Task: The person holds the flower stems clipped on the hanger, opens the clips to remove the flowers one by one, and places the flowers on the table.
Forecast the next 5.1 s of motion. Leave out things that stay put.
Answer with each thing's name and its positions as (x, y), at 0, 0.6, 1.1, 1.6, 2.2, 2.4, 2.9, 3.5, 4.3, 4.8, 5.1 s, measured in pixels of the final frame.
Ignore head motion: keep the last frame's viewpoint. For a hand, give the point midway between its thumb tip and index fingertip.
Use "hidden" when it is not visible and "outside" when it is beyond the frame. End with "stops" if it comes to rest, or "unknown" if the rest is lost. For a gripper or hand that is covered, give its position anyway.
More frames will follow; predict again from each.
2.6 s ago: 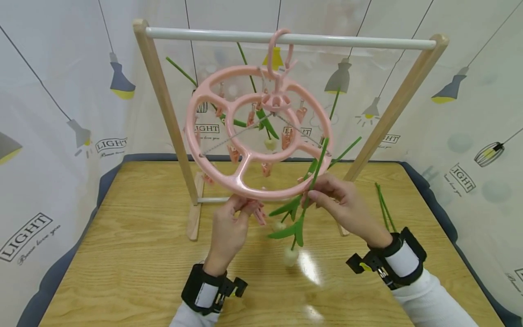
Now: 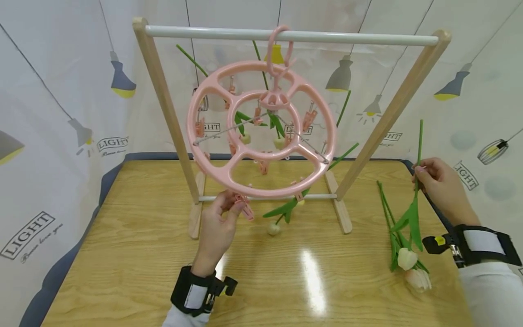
white tulip: (415, 196) (429, 201) (423, 211) (417, 221) (404, 229) (401, 231) (398, 230) (404, 237) (404, 237) (404, 237) hidden
right hand: (407, 168) (416, 173) (407, 183) (401, 192) (394, 208) (394, 211) (391, 213) (390, 209) (386, 191) (360, 199) (334, 187)

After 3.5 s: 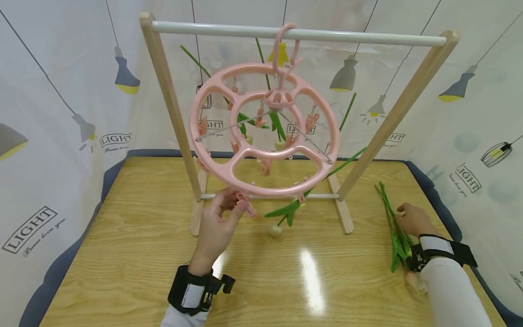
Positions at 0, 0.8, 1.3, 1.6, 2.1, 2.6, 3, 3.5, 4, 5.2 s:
white tulip: (311, 190) (311, 190) (311, 190) (311, 190) (314, 191) (313, 193) (308, 196) (296, 204) (287, 208) (282, 200)
left hand: (247, 195) (245, 198) (246, 197) (246, 195) (247, 194) (266, 207) (280, 204) (289, 205) (277, 194) (268, 197)
right hand: (392, 210) (389, 192) (362, 199) (336, 187) (318, 188) (314, 192) (308, 196) (299, 202) (288, 207) (291, 199)

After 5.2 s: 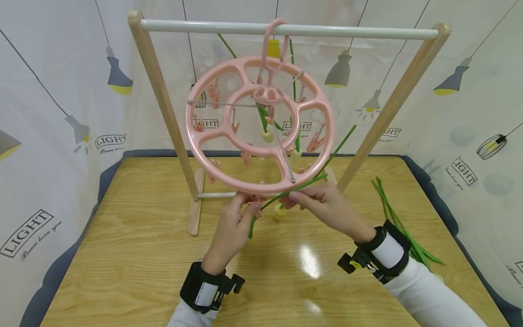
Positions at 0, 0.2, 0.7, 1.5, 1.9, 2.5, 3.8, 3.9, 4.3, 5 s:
white tulip: (276, 198) (276, 198) (276, 199) (278, 205) (278, 202) (278, 202) (298, 203) (302, 200) (324, 194) (351, 186)
left hand: (263, 195) (262, 192) (262, 195) (260, 200) (259, 200) (259, 199) (253, 197) stops
right hand: (287, 197) (290, 194) (290, 192) (280, 203) (280, 199) (279, 198) (301, 195) (306, 192) (328, 179) (354, 167)

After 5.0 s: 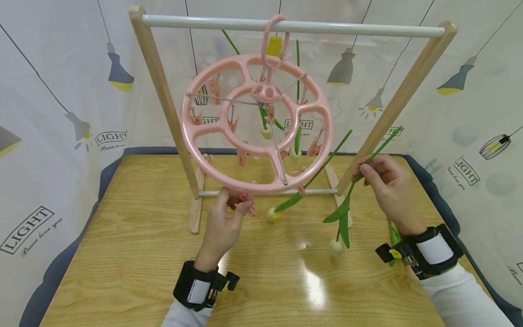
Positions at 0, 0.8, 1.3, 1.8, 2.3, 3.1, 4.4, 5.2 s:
white tulip: (353, 185) (384, 181) (395, 180) (391, 183) (386, 188) (381, 193) (379, 217) (380, 229)
right hand: (357, 166) (384, 159) (394, 156) (387, 158) (380, 161) (376, 164) (370, 186) (370, 201)

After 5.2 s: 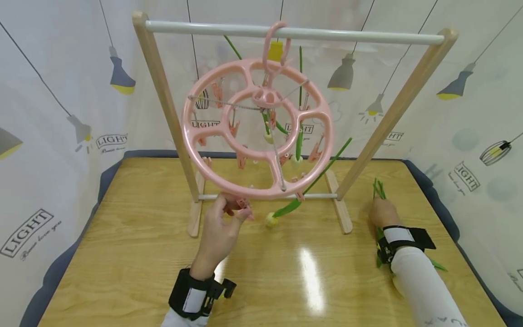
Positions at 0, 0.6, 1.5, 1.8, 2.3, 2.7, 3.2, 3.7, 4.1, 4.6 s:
white tulip: (380, 233) (381, 236) (383, 245) (383, 245) (383, 245) (383, 245) hidden hidden hidden hidden
yellow tulip: (308, 189) (308, 189) (308, 189) (308, 189) (308, 189) (311, 190) (309, 193) (303, 198) (296, 201) (290, 204)
left hand: (250, 202) (252, 203) (250, 201) (248, 201) (250, 202) (249, 201) (253, 195) (266, 195) (277, 204) (281, 201)
right hand: (370, 205) (372, 211) (372, 206) (358, 207) (322, 184) (313, 182) (311, 185) (305, 192) (298, 195) (292, 199)

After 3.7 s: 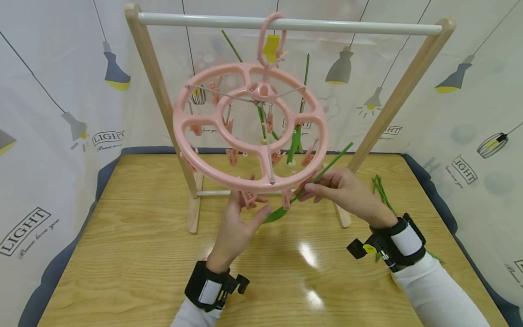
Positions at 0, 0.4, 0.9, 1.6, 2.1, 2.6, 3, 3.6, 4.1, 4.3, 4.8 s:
yellow tulip: (301, 193) (294, 196) (287, 199) (277, 202) (276, 200) (274, 200) (275, 200) (279, 200) (294, 199) (300, 196) (323, 188)
left hand: (264, 190) (275, 200) (279, 196) (270, 195) (266, 197) (264, 196) (264, 195) (261, 193) (257, 194) stops
right hand: (303, 187) (296, 190) (290, 194) (289, 195) (296, 186) (292, 183) (292, 184) (293, 186) (305, 180) (313, 175) (335, 161)

